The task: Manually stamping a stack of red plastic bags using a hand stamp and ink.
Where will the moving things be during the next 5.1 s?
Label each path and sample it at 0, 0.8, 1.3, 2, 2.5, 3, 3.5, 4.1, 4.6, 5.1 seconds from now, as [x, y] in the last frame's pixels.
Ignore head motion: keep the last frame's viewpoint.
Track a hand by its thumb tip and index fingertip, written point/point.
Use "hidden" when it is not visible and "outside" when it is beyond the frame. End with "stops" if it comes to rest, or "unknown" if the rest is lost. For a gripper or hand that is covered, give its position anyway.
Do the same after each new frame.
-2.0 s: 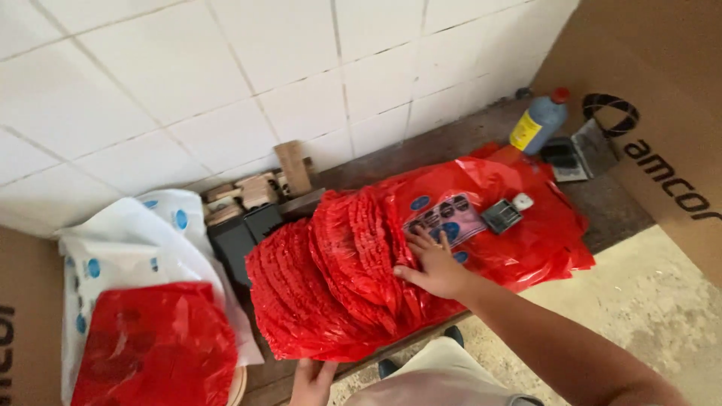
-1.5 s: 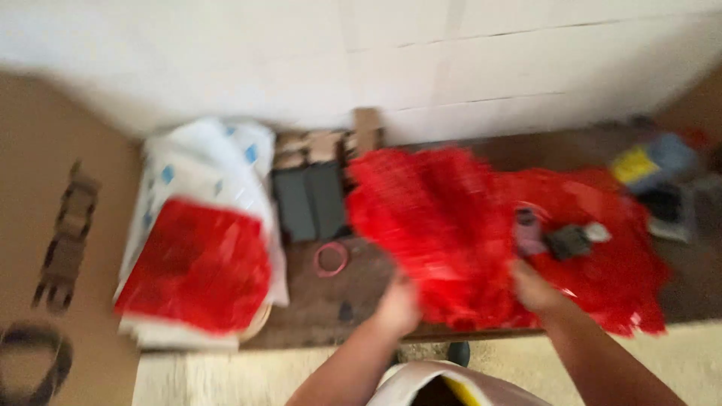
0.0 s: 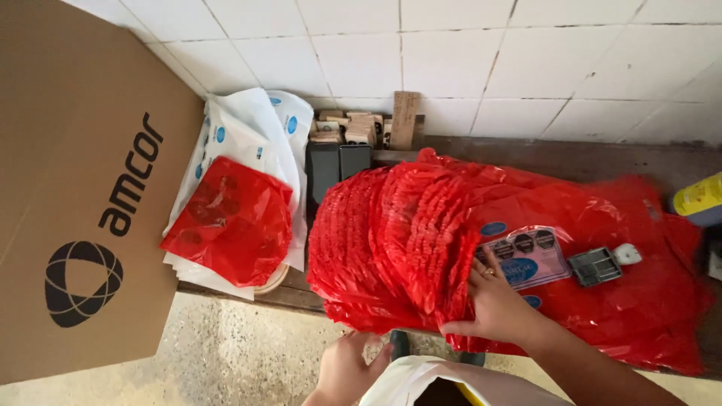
stack of red plastic bags: [491, 254] [479, 257] [469, 247] stops
metal hand stamp with red and white handle: [601, 264] [601, 264] [598, 266] [597, 270] [655, 301] [664, 327] [678, 334] [675, 316] outside outside
ink pad in hinged metal tin: [715, 257] [715, 257] [715, 257] [715, 257] [715, 257] [715, 257] [715, 257] [715, 257] [715, 257] outside
left hand: [388, 347]/[379, 341] [445, 256]/[448, 221] [525, 289]/[533, 233] [471, 232]/[473, 214] [683, 359]/[674, 298] [704, 372]/[694, 340] [701, 366]/[698, 335] [522, 287]/[508, 230] [499, 276]/[498, 220] [522, 275]/[512, 224]
right hand: [436, 329]/[432, 266] [540, 300]/[551, 257] [596, 285]/[596, 254] [601, 291]/[606, 250] [622, 324]/[692, 293] [634, 339]/[703, 330] [642, 354]/[717, 326] [656, 330]/[682, 302] [702, 335]/outside outside

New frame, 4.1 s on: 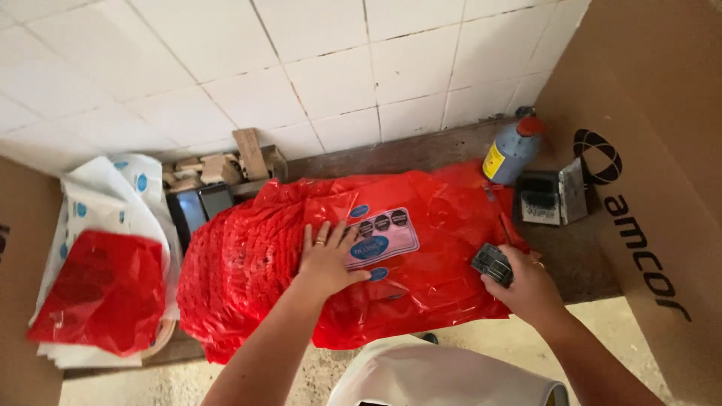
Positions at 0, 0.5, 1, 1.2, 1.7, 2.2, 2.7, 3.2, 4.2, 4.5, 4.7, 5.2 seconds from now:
metal hand stamp with red and white handle: [496, 265] [530, 265] [541, 269] stops
ink bottle with yellow label: [511, 151] [511, 151] [511, 151] [511, 151] [511, 151] [486, 133] [493, 134] [483, 134] [485, 143] [503, 137] [498, 142] [503, 144]
red bottle cap with applicator stick: [529, 126] [529, 126] [529, 126] [529, 126] [529, 126] [498, 113] [497, 118] [496, 115] [497, 136] [514, 123] [509, 134] hidden
ink pad in hinged metal tin: [549, 196] [549, 196] [554, 194] [559, 192] [553, 195] [547, 197] [550, 180] [551, 165] stops
left hand: [370, 277]/[354, 230] [350, 273]/[346, 224] [364, 267]/[354, 224] [373, 264]/[363, 223] [507, 190]/[480, 138] [504, 152]/[482, 115] [509, 148]/[487, 110] [512, 141]/[486, 111] [509, 159]/[503, 119] [522, 151]/[515, 114] [519, 158]/[513, 124] [516, 162]/[518, 119]
right hand: [483, 281]/[499, 251] [513, 275]/[536, 251] [570, 220]/[561, 232] [585, 217]/[569, 226] [529, 167]/[551, 143] [495, 115]/[512, 104] [510, 216]/[515, 211] [487, 114]/[505, 112] [484, 133]/[501, 132] [502, 122]/[521, 121] [496, 139]/[512, 132] [501, 137]/[520, 132]

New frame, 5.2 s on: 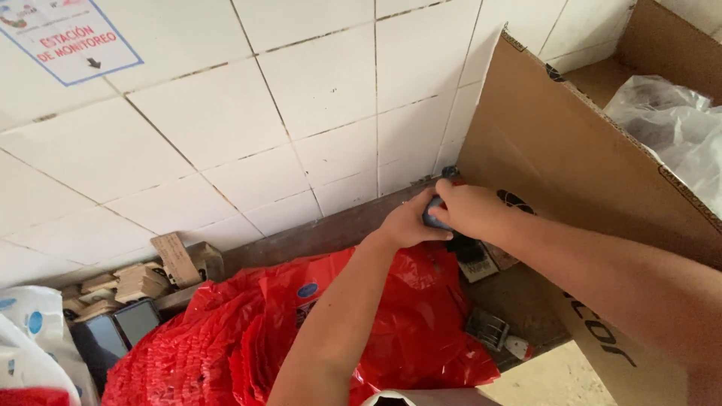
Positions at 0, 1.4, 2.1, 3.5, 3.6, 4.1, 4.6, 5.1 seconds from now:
red bottle cap with applicator stick: hidden hidden [434, 201] [488, 163] [489, 159] [480, 156] [481, 150] [490, 148]
left hand: [451, 236]/[444, 191] [448, 231]/[440, 189] [448, 227]/[435, 188] [442, 221]/[429, 186] stops
right hand: [432, 211]/[448, 202] [430, 205]/[443, 194] [438, 207]/[429, 196] [472, 168]/[478, 161] [473, 164]/[483, 158] [460, 164]/[478, 163] [463, 154]/[474, 142] [475, 150]/[484, 140]

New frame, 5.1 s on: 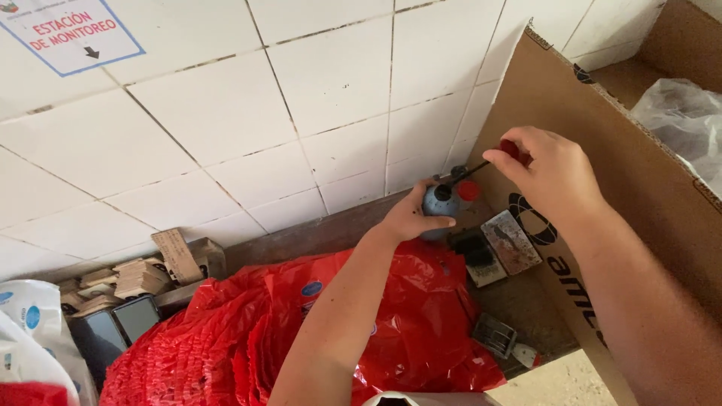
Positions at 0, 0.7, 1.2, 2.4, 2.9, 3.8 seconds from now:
red bottle cap with applicator stick: [510, 150] [499, 160] [543, 160] [508, 228] [510, 225] [508, 230]
right hand: [494, 151]/[503, 141] [482, 163]/[496, 151] [522, 160]/[538, 153] [494, 231]/[507, 221] stops

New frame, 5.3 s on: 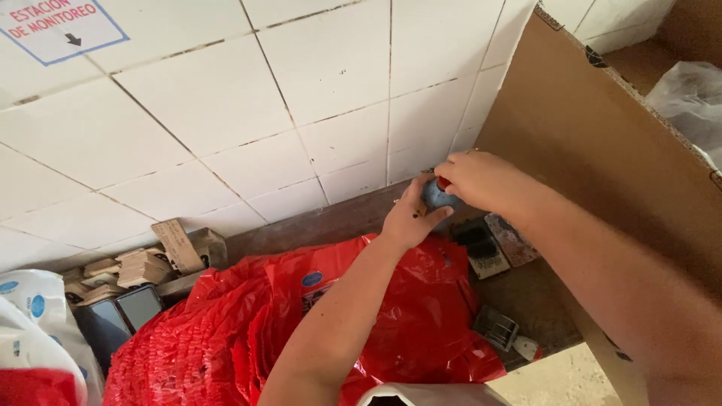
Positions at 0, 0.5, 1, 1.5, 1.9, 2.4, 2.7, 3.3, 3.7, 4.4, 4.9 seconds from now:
metal hand stamp with red and white handle: [504, 334] [504, 334] [504, 334] [504, 334] [504, 334] [521, 313] [505, 231] [483, 229] [482, 227] [496, 235] [431, 299]
left hand: [452, 209]/[433, 176] [451, 210]/[434, 178] [448, 208]/[431, 179] [446, 208]/[430, 178] [447, 260]/[428, 217] [378, 367]/[369, 327] [372, 376]/[362, 334] [371, 376]/[345, 328] [372, 375]/[348, 331] [372, 376]/[349, 333] [375, 346]/[372, 319]
right hand: [448, 191]/[447, 180] [436, 190]/[450, 176] [431, 186]/[460, 182] [431, 183]/[453, 179] [506, 327]/[514, 306] [528, 327]/[535, 303] [501, 248]/[512, 225] [484, 231]/[486, 208] [483, 231]/[485, 209] [495, 242]/[502, 217] [439, 302]/[440, 268]

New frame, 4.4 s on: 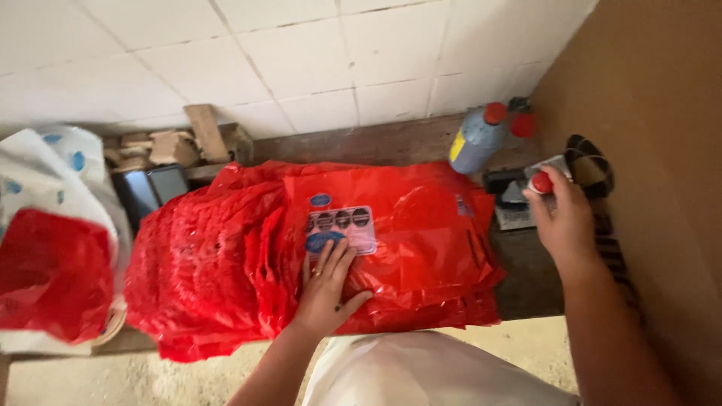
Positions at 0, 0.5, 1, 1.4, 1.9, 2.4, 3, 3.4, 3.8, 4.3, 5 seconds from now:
metal hand stamp with red and white handle: [530, 187] [437, 234] [358, 241] [354, 248] [398, 233] [401, 233] [392, 251] [399, 264] [396, 261] [363, 271] [439, 256]
red plastic bag with pink label: [381, 228] [381, 228] [381, 228] [381, 228] [381, 228] [381, 228] [372, 211] [367, 209] [367, 208] [367, 206] [369, 221]
left hand: [369, 292]/[355, 250] [377, 267]/[380, 242] [381, 277]/[366, 219] [379, 276]/[363, 218] [382, 277]/[358, 216] [358, 300]/[359, 245] [334, 239]/[342, 230] [316, 241]/[321, 223] [319, 246]/[317, 227] [330, 252]/[319, 229] [324, 287]/[335, 300]
right hand: [528, 194]/[544, 169] [451, 236]/[461, 202] [366, 248]/[368, 220] [361, 255]/[362, 231] [425, 210]/[425, 212] [430, 211]/[428, 214] [420, 238]/[429, 212] [426, 244]/[420, 231] [426, 242]/[427, 223] [371, 282]/[372, 258] [474, 250]/[479, 231]

